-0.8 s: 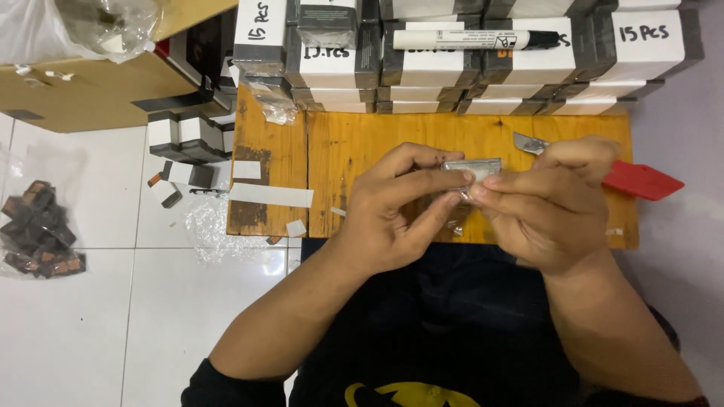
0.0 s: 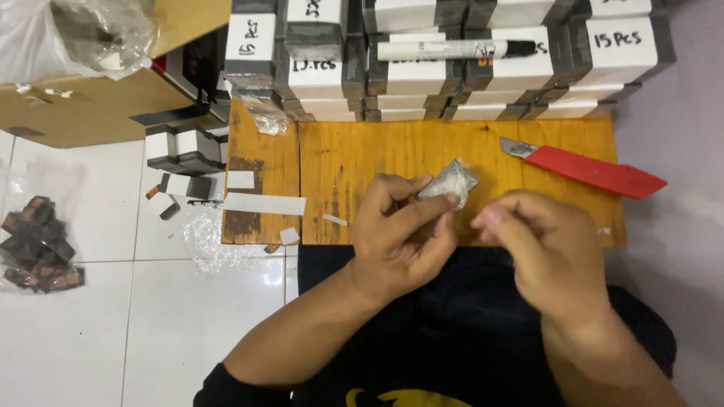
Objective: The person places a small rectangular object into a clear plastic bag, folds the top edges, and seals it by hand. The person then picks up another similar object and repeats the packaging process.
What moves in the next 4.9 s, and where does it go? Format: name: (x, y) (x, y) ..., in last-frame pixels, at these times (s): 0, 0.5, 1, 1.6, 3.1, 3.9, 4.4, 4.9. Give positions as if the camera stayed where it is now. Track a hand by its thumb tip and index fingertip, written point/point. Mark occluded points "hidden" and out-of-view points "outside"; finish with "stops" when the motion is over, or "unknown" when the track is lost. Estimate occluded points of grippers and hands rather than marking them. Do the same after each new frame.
small rectangular pack in clear plastic bag: (448, 188) (445, 194) (435, 202) (434, 209) (420, 240) (423, 246) (413, 237) (405, 243)
left hand: (448, 210)/(449, 200) (451, 212)/(433, 176) (462, 245)/(460, 191) (456, 246)/(441, 179) (403, 254)/(399, 255) (415, 256)/(410, 226) (413, 247)/(407, 225) (410, 246)/(392, 213)
right hand: (492, 209)/(474, 227) (453, 201)/(457, 215) (450, 206)/(460, 219) (465, 200)/(472, 223) (429, 261)/(444, 255) (424, 279)/(435, 219) (427, 248)/(435, 236) (425, 243)/(433, 236)

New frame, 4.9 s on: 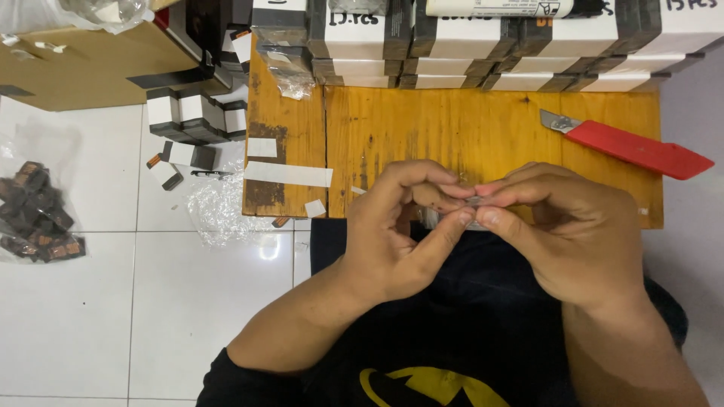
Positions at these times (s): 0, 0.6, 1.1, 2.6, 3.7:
left hand: (470, 218)/(452, 181) (468, 215)/(434, 181) (471, 208)/(469, 199) (466, 200)/(467, 193) (489, 244)/(475, 192)
right hand: (476, 215)/(486, 209) (477, 207)/(488, 203) (478, 204)/(490, 200) (473, 188)/(470, 151) (478, 189)/(479, 170)

